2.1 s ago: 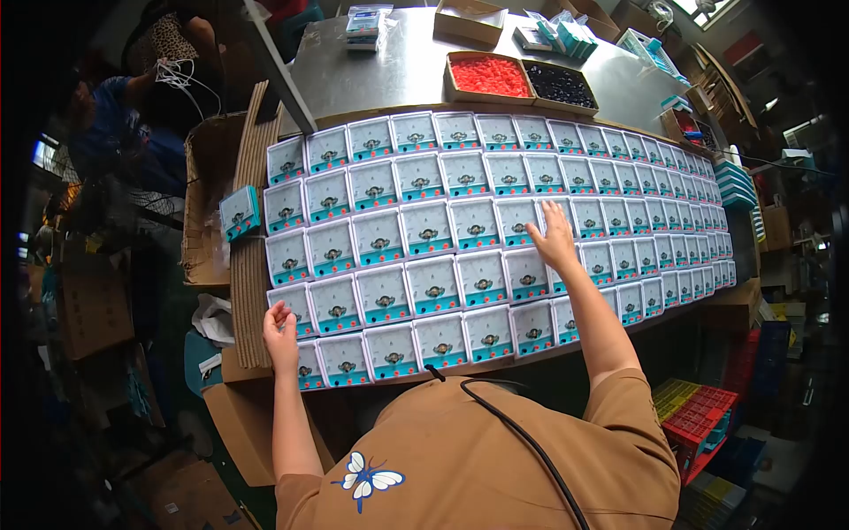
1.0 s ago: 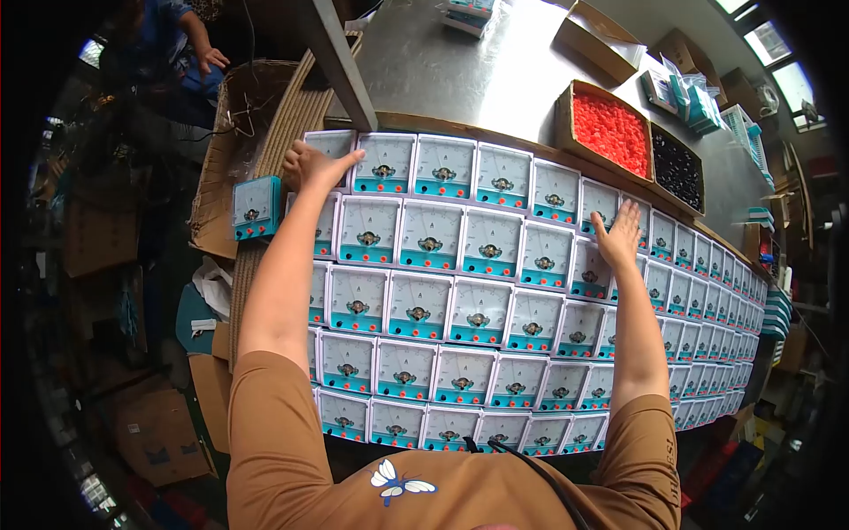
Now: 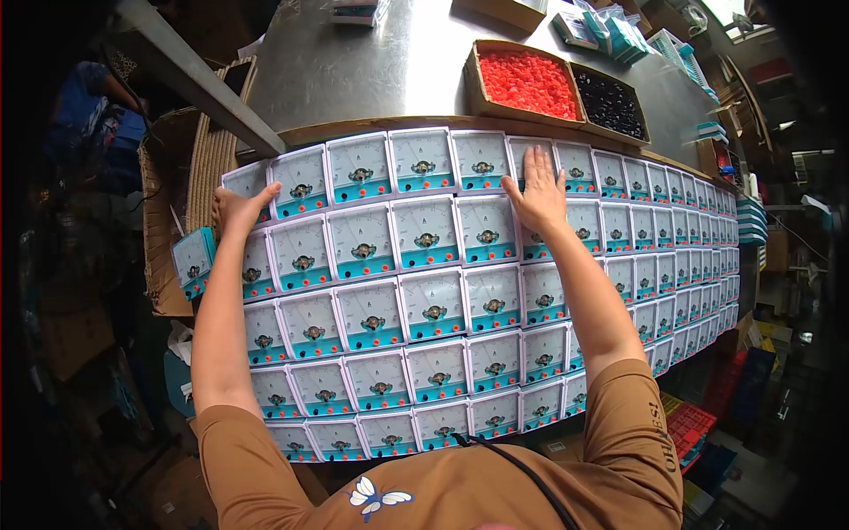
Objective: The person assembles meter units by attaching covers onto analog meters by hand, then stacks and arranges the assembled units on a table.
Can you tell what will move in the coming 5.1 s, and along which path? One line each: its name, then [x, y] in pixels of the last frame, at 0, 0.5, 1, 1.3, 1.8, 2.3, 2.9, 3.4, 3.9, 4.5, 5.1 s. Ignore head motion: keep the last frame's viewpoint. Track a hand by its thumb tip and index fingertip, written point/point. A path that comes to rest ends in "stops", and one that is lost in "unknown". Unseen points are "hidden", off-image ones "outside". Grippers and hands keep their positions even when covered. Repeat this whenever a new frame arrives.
teal and white meter: [421, 160] [417, 162] [412, 160] [406, 159] [406, 161] [406, 162] [409, 160] [464, 286] [458, 303] [462, 307] [416, 160]
left hand: [277, 188]/[225, 193] [277, 197]/[222, 192] [271, 193]/[222, 192] [264, 192]/[217, 192] [268, 196]/[218, 196] [264, 198]/[213, 191] [402, 168]/[414, 123] [456, 338]/[452, 230] [457, 336]/[446, 241] [475, 325]/[449, 241] [446, 154]/[392, 130]
right hand: [506, 176]/[537, 144] [475, 183]/[518, 152] [459, 173]/[508, 149] [504, 159]/[548, 153] [491, 164]/[545, 153] [497, 167]/[547, 154] [541, 196]/[547, 182] [468, 292]/[461, 226] [462, 297]/[459, 246] [471, 287]/[461, 253] [551, 181]/[557, 162]

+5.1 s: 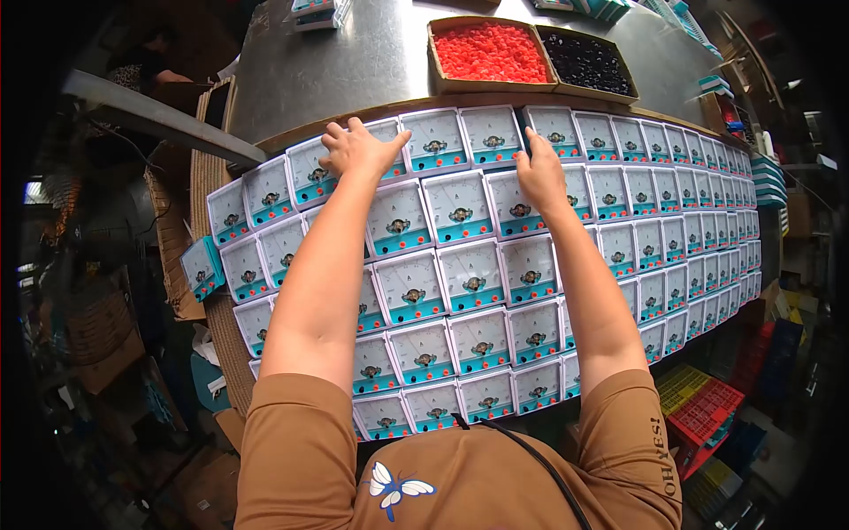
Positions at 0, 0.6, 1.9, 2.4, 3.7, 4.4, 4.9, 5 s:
row of six teal and white meters: [348, 158] [371, 155] [329, 135] stops
teal and white meter: [379, 150] [372, 153] [363, 128] stops
row of six teal and white meters: [366, 223] [366, 223] [366, 223] [361, 222] [351, 226] [355, 220] [339, 164] [339, 163]
left hand: [405, 139]/[352, 125] [251, 207]/[215, 220] [237, 255]/[210, 262] [267, 261]/[223, 265] [256, 262]/[210, 264] [253, 254]/[213, 261] [208, 240]/[191, 233] [227, 275]/[206, 269]
right hand: [520, 150]/[526, 129] [484, 134]/[518, 129] [507, 183]/[521, 152] [503, 189]/[537, 168] [481, 193]/[534, 170] [470, 187]/[526, 164] [505, 135]/[526, 113] [502, 193]/[514, 167]

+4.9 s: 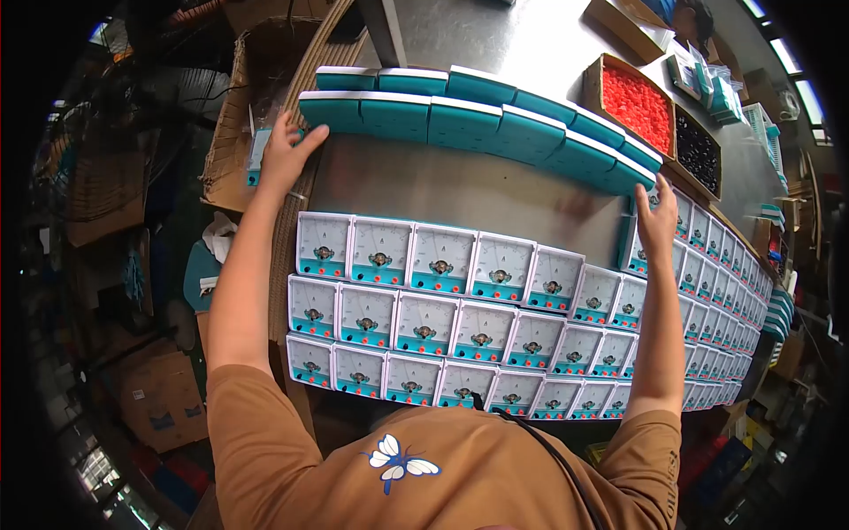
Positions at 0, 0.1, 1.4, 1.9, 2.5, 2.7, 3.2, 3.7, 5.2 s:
row of six teal and white meters: [472, 262] [472, 262] [449, 244] [471, 225] [491, 152] [473, 163] stops
row of six teal and white meters: [454, 327] [454, 327] [454, 327] [454, 327] [454, 327] [454, 327] [438, 317] [438, 310] [461, 260]
left hand: [319, 129]/[292, 113] [322, 175]/[292, 158] [331, 240]/[276, 219] [351, 210]/[292, 189] [319, 114]/[293, 110] [295, 240]/[268, 225] [334, 308]/[280, 280] [336, 303]/[284, 283] [343, 246]/[292, 230]
right hand: [640, 185]/[658, 176] [621, 228]/[635, 212] [573, 261]/[625, 258] [574, 249]/[626, 250] [637, 183]/[653, 192] [610, 304]/[620, 284] [522, 346]/[569, 337] [568, 343]/[604, 332] [569, 270]/[619, 268]

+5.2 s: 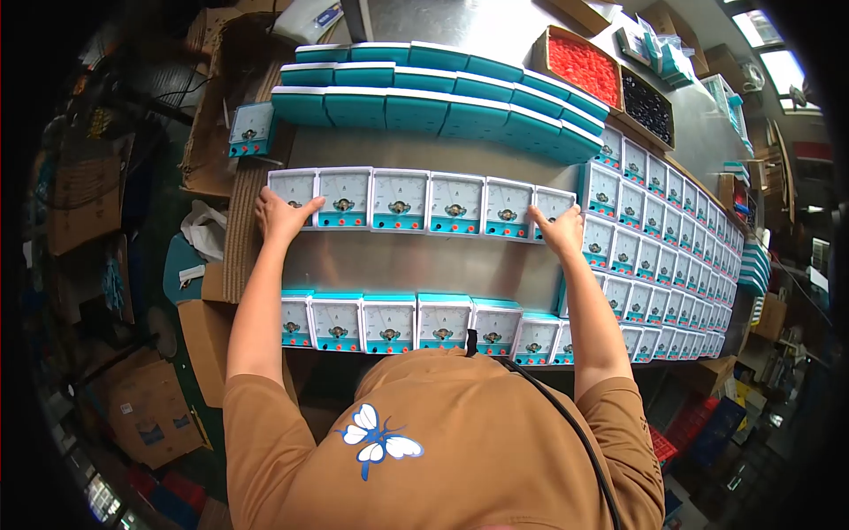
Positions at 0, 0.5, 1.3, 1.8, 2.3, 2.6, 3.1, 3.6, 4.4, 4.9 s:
row of six teal and white meters: [427, 201] [424, 192] [436, 130] stops
row of six teal and white meters: [417, 323] [417, 323] [417, 323] [417, 323] [417, 323] [417, 323] [416, 309] [410, 307] [414, 299] [396, 277]
left hand: [318, 201]/[271, 192] [319, 191]/[263, 177] [80, 260]/[71, 274] outside outside [278, 320]/[242, 302] [311, 303]/[259, 273] [385, 338]/[370, 273] [309, 291]/[258, 267] [291, 285]/[241, 267]
right hand: [530, 210]/[579, 207] [537, 210]/[580, 200] [628, 202]/[625, 199] [606, 197]/[600, 187] [574, 241]/[570, 228] [537, 336]/[547, 319] [479, 334]/[532, 328] [454, 343]/[477, 283] [520, 319]/[562, 309] [513, 286]/[557, 273]

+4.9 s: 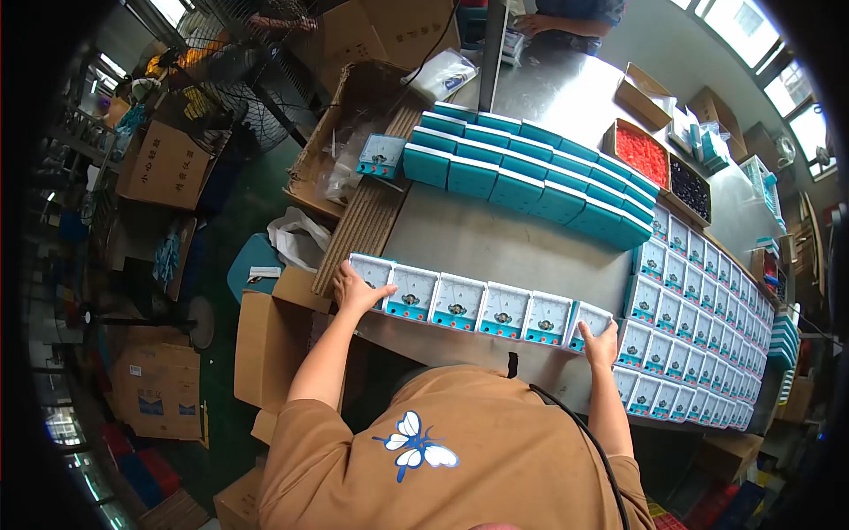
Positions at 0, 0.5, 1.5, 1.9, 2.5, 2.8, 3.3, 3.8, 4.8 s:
row of six teal and white meters: [482, 306] [483, 310] [523, 218] [517, 210] stops
left hand: [391, 289]/[347, 261] [392, 290]/[348, 264] [422, 159]/[404, 162] [554, 152]/[550, 113] [563, 163]/[557, 136] [221, 364]/[225, 358] outside outside [607, 393]/[598, 367]
right hand: [578, 325]/[613, 320] [563, 328]/[610, 320] [641, 230]/[645, 247] [580, 299]/[591, 281] [553, 315]/[573, 286] [553, 316]/[572, 290] [533, 336]/[559, 307] [524, 345]/[556, 315] [698, 416]/[707, 411]

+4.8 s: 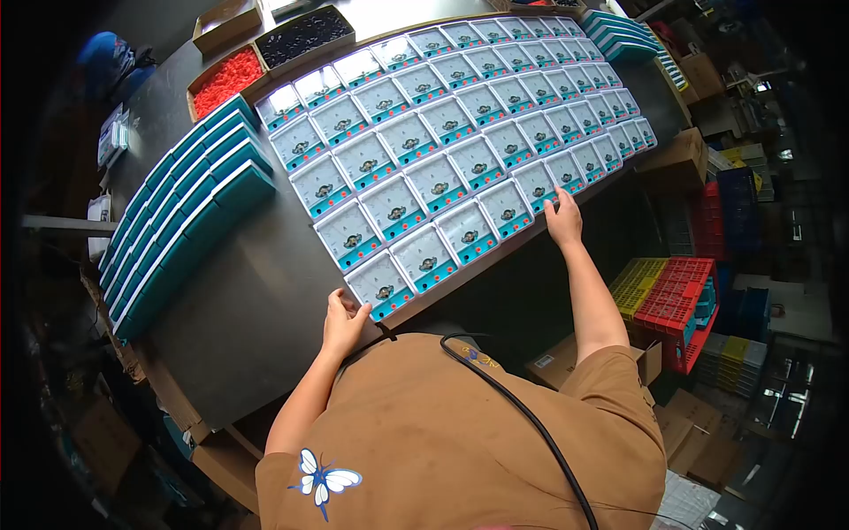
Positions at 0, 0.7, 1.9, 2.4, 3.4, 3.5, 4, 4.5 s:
row of six teal and white meters: [486, 221] [497, 215] [345, 311] [337, 311] [247, 361] [220, 370] [188, 340] [167, 288]
left hand: [367, 306]/[340, 290] [383, 296]/[352, 284] [348, 343]/[320, 283] [278, 352]/[229, 359] [214, 374]/[183, 369] [194, 379]/[167, 374] [175, 364]/[153, 374] [119, 327]/[115, 334]
right hand: [545, 200]/[555, 184] [538, 193]/[543, 167] [448, 262]/[486, 219] [444, 268]/[489, 219] [369, 339]/[411, 291] [329, 349]/[367, 300] [272, 276]/[302, 229] [258, 173]/[283, 171]

